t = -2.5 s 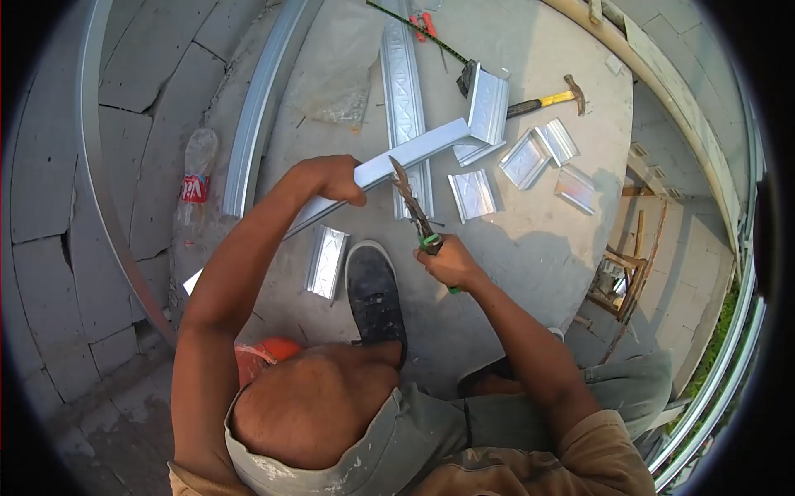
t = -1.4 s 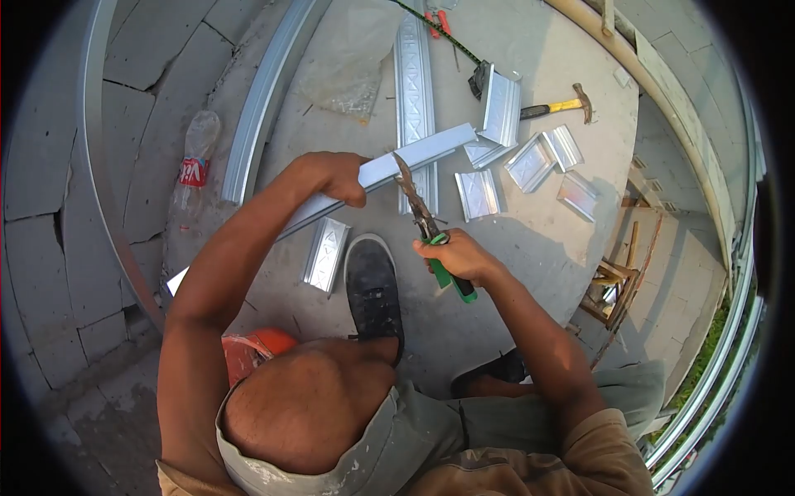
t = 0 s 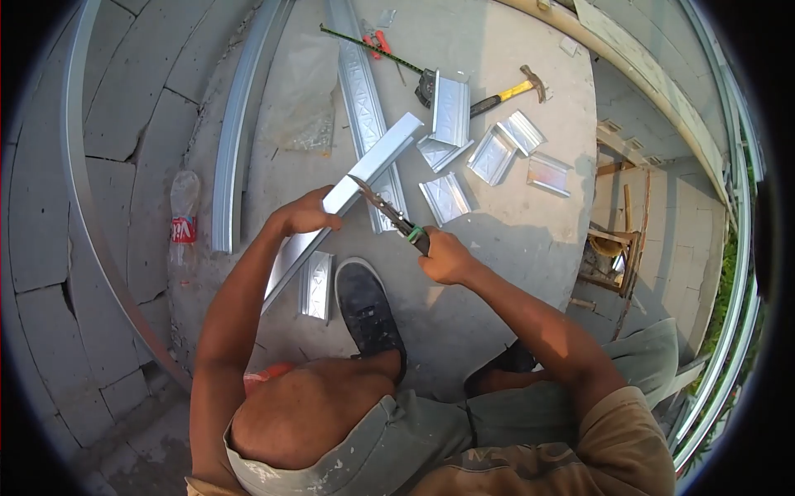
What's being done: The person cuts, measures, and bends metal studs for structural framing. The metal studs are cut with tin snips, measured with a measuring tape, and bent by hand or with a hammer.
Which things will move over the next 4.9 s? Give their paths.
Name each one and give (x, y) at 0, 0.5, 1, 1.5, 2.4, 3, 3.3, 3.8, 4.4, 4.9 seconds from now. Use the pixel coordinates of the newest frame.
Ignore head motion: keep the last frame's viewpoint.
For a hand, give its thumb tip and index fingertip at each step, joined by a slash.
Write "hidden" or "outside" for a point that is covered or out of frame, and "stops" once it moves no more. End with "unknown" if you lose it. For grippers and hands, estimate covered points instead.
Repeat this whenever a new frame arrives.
green-handled tin snips: (407, 229) (392, 235) (405, 227) (408, 228) (423, 195) (424, 211) (420, 194) (412, 188) (422, 186) (419, 194)
long silver metal stud: (333, 208) (306, 211) (302, 216) (314, 217) (334, 176) (336, 200) (329, 199) (333, 192) (340, 192) (345, 197)
left hand: (340, 226)/(343, 195) (313, 214)/(319, 192) (321, 205)/(329, 185) (340, 211)/(330, 187) (343, 199)/(341, 156) (344, 229)/(350, 193) (339, 232)/(352, 200) (340, 206)/(352, 189) (351, 217)/(359, 192) (350, 220)/(362, 202)
right hand: (422, 251)/(431, 239) (405, 273)/(401, 237) (420, 261)/(419, 222) (419, 260)/(423, 223) (445, 221)/(455, 210) (443, 237)/(453, 223) (449, 223)/(458, 209) (433, 219)/(452, 204) (453, 212)/(462, 201) (446, 221)/(458, 227)

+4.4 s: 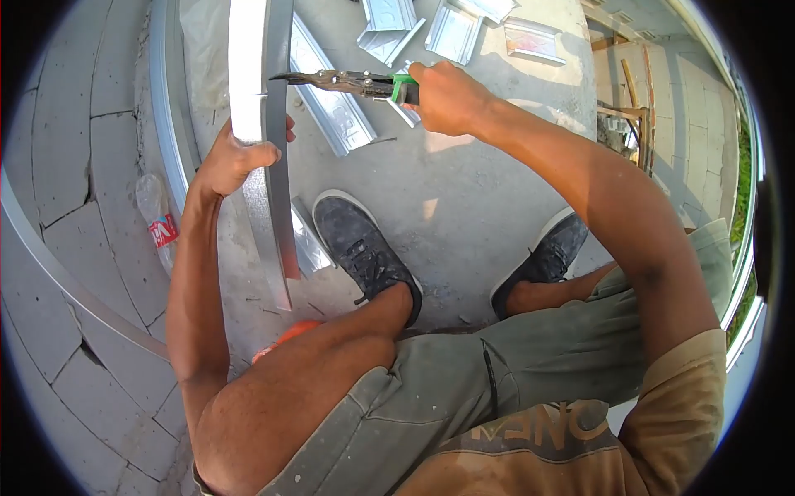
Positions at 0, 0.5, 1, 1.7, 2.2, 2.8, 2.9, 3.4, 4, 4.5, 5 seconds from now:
green-handled tin snips: (376, 86) (372, 96) (394, 81) (459, 169) stops
long silver metal stud: (258, 130) (267, 133) (264, 133) (306, 134) (344, 141) (308, 157) (306, 151) (304, 157) (317, 138) (298, 172) (307, 152)
left hand: (277, 154)/(286, 120) (279, 157)/(295, 130) (280, 174)/(297, 132) (352, 132)/(312, 101) (398, 116)/(358, 90) (401, 122)/(360, 88) (389, 123)/(339, 81) (352, 151)/(317, 117) (352, 156)/(321, 120) (356, 150)/(324, 121) (363, 151)/(326, 112)
right hand: (416, 104)/(426, 89) (407, 117)/(427, 120) (425, 99)/(435, 79) (412, 6)/outside (432, 44)/(467, 26) (364, 125)/(401, 60) (434, 121)/(422, 16) (421, 110)/(369, 22) (412, 54)/(391, 14) (374, 149)/(329, 97) (376, 96)/(355, 23)

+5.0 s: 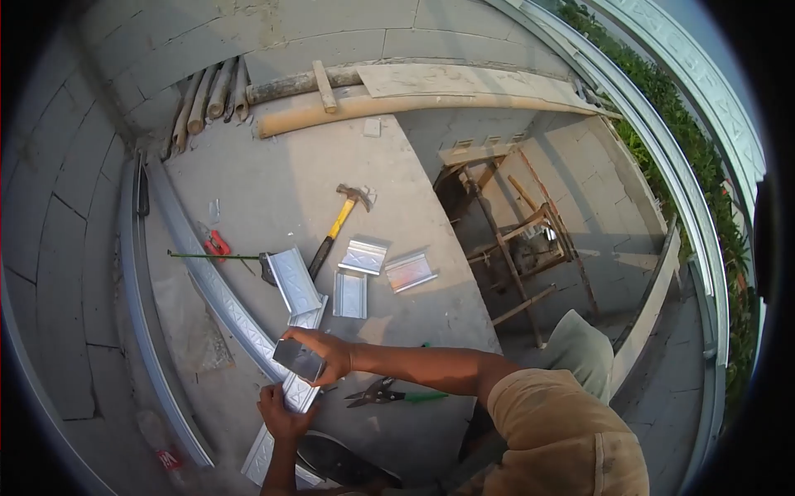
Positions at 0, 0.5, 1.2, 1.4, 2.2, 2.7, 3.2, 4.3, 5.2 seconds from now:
long silver metal stud: (281, 418) (289, 411) (296, 406) (288, 415) (274, 437) (288, 415) (293, 407) (273, 440) (291, 404)
right hand: (310, 383)/(283, 340) (326, 370)/(297, 337) (320, 359)/(299, 320) (318, 348)/(304, 315) (306, 401)/(278, 367) (316, 354)/(304, 319) (330, 338)/(311, 313) (318, 402)/(277, 375) (323, 322)/(307, 305)

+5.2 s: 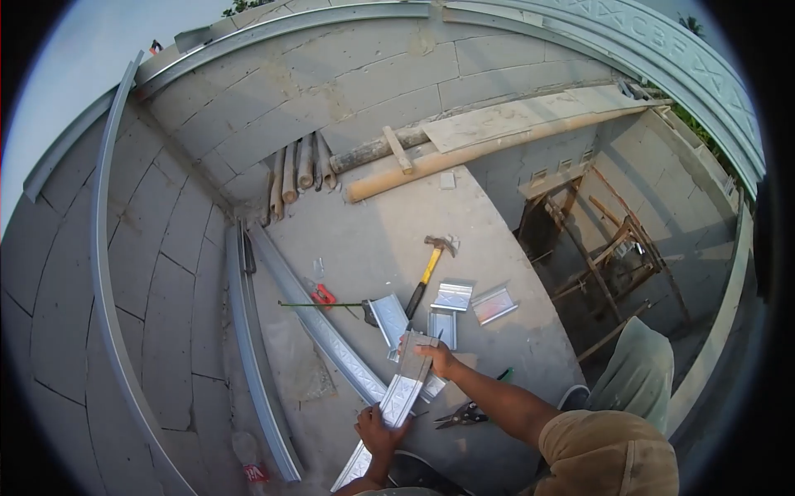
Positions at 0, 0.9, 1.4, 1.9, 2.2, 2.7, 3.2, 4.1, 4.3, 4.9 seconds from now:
long silver metal stud: (384, 422) (364, 449) (360, 450) (360, 454) (364, 435) (332, 437) (359, 427) (364, 436) stops
short silver metal stud piece: hidden hidden hidden hidden (450, 338) (416, 375) (409, 380) (388, 392) (395, 386) (386, 393)
left hand: (410, 420)/(380, 408) (405, 419)/(379, 406) (403, 418)/(380, 404) (405, 420)/(380, 402) (389, 420)/(364, 405) (312, 417)/(331, 419) (351, 403)/(355, 402) (355, 418)/(363, 418) stops
right hand: (416, 351)/(403, 338) (409, 419)/(376, 394) (399, 414)/(375, 397) (384, 425)/(363, 400) (432, 351)/(458, 326) (395, 396)/(419, 356) (386, 384)/(410, 379) (377, 399)/(393, 399) (386, 392)/(397, 394) (382, 399)/(389, 404)

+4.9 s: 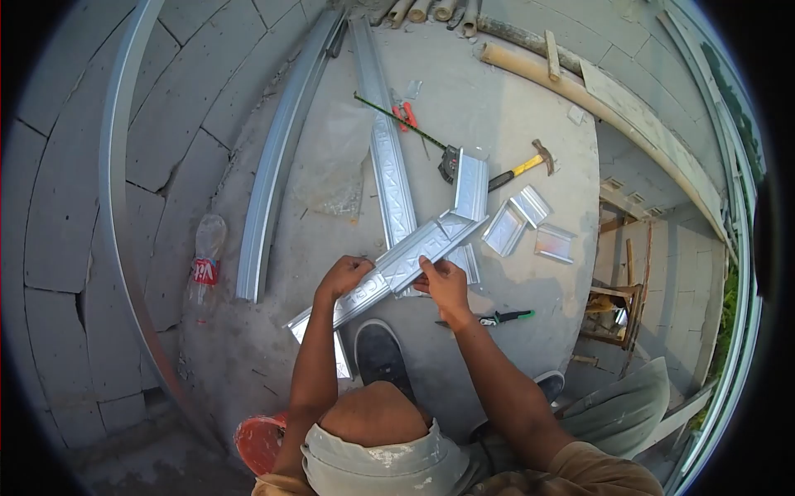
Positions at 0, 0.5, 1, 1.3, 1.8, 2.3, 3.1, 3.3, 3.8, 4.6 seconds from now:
green-handled tin snips: (482, 322) (482, 322) (482, 322) (482, 322) (482, 322) (450, 326) (414, 304) stops
long silver metal stud: (368, 286) (369, 285) (368, 265) (367, 272) (366, 272) (368, 269) (365, 277) (366, 276) (378, 274) (380, 266)
short silver metal stud piece: (416, 254) (417, 253) (494, 230) stops
left hand: (371, 264)/(373, 268) (372, 264)/(373, 269) (366, 250)/(362, 248) (366, 258)/(360, 251) (368, 258)/(360, 247) (372, 251)/(371, 247) (376, 256)/(373, 254) (377, 256)/(373, 252) (374, 253)/(365, 267) (373, 252)/(366, 260)
right hand: (423, 258)/(423, 269) (427, 255)/(426, 265) (489, 317)/(507, 281) (506, 306)/(480, 302) (484, 371)/(508, 313) (462, 360)/(466, 337) (420, 337)/(435, 325) (417, 336)/(431, 325) (427, 347)/(434, 336) (427, 345)/(429, 334)

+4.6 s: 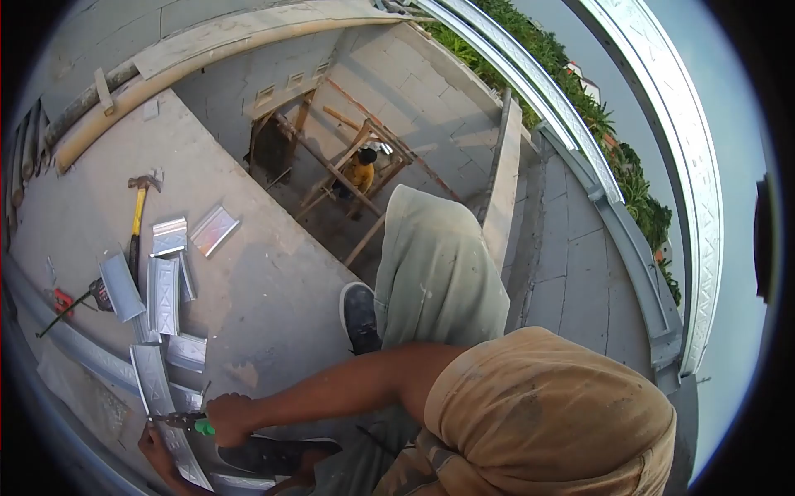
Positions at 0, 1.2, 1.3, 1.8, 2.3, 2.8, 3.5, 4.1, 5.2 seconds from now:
green-handled tin snips: (190, 423) (204, 410) (209, 406) (189, 411) (140, 383) (165, 382) (171, 397) (173, 410) (168, 398)
long silver metal stud: (165, 420) (166, 436) (164, 436) (140, 478) (84, 425) (114, 433) (107, 426) (117, 437) (124, 440)
left hand: (150, 423)/(159, 428) (154, 424)/(147, 422) (156, 428)/(147, 422) (154, 482)/(124, 445) (100, 435)/(85, 403) (122, 436)/(108, 412) (124, 437)/(104, 405) (134, 453)/(113, 415) (132, 445)/(122, 429)
right hand: (230, 437)/(226, 423) (229, 427)/(226, 405) (234, 421)/(228, 401) (210, 428)/(203, 414) (165, 418)/(150, 370) (185, 402)/(183, 384) (190, 419)/(187, 403) (191, 427)/(191, 418) (188, 413)/(191, 395)

